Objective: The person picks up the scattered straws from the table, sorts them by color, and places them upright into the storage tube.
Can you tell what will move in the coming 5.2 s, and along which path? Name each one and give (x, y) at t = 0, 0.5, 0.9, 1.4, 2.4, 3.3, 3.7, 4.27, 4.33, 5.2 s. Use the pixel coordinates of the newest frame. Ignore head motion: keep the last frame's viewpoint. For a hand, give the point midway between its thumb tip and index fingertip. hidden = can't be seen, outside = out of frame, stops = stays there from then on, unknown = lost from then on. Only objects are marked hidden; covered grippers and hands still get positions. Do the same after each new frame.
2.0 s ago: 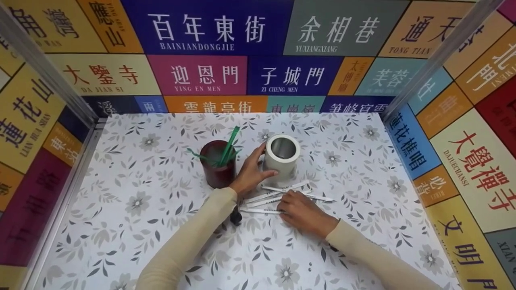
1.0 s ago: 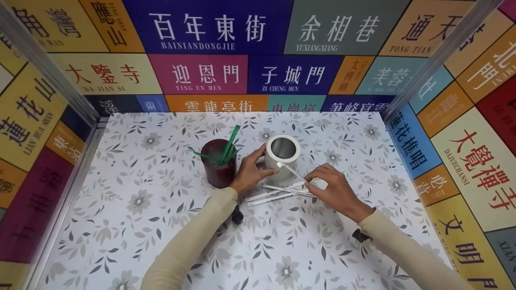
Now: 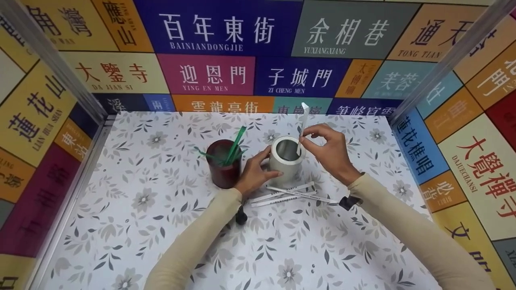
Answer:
white paper-wrapped straw: (302, 130) (298, 141) (300, 148) (287, 142) stops
white paper-wrapped straw: (302, 195) (302, 195) (302, 195) (302, 195) (301, 195) (301, 182) (300, 161) (307, 117) (305, 117) (278, 151)
right hand: (305, 135) (301, 143) (305, 149) (308, 170) (305, 192) (313, 185) (311, 167) (308, 128) (306, 127) (305, 145)

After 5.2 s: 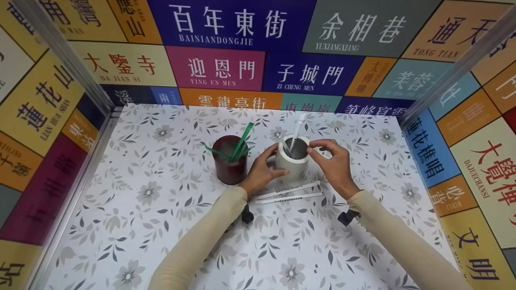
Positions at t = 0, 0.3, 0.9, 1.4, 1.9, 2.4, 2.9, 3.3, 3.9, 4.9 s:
white paper-wrapped straw: (289, 198) (289, 198) (289, 198) (289, 199) (290, 202) (295, 192) (306, 156) (316, 127) (317, 124) (297, 143)
right hand: (313, 144) (314, 159) (303, 186) (299, 193) (299, 198) (308, 195) (319, 169) (318, 140) (316, 130) (316, 160)

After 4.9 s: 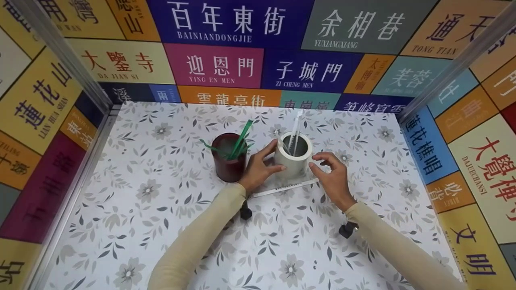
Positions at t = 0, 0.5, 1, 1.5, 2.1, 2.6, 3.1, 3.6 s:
white paper-wrapped straw: (285, 188) (285, 188) (285, 190) (285, 196) (288, 201) (298, 187) (297, 155) (305, 119)
right hand: (315, 157) (299, 178) (289, 188) (289, 192) (299, 197) (309, 186) (309, 158) (311, 126)

